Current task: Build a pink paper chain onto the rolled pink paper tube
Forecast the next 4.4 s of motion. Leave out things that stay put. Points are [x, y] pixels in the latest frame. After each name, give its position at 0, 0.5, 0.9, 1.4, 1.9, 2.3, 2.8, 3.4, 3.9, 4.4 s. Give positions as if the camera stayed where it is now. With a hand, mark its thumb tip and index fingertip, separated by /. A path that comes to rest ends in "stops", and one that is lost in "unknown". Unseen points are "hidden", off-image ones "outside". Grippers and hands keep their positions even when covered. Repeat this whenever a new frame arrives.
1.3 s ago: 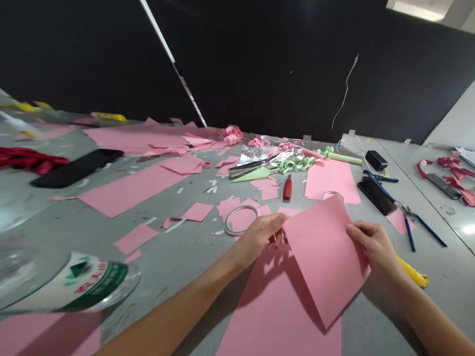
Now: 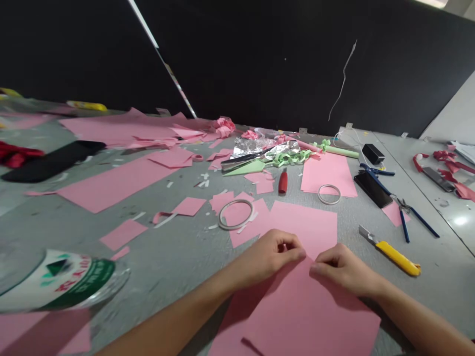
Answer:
small pink paper sheet: [312, 314] [279, 255] [297, 273] [305, 258] [299, 242] [300, 248] [299, 258] [328, 209] [341, 198] [313, 238]
long pink paper sheet: [281, 277] [281, 277] [281, 277] [281, 277] [281, 277] [281, 277] [281, 277] [284, 276] [277, 239] [269, 239]
left hand: [308, 254]/[303, 265] [266, 199]/[261, 209] [289, 221]/[284, 232] [275, 204]/[274, 212] [285, 211]/[268, 225] [288, 222]/[285, 224] [290, 229]/[285, 233] [288, 226]/[287, 230] [284, 229]/[284, 222] [265, 215]/[271, 214]
right hand: [310, 271]/[331, 279] [326, 256]/[338, 277] [324, 241]/[320, 241] [329, 239]/[329, 251] [331, 231]/[338, 244] [335, 227]/[341, 242] [331, 236]/[331, 243] [355, 211]/[351, 214] [367, 206]/[364, 206] [339, 226]/[338, 232]

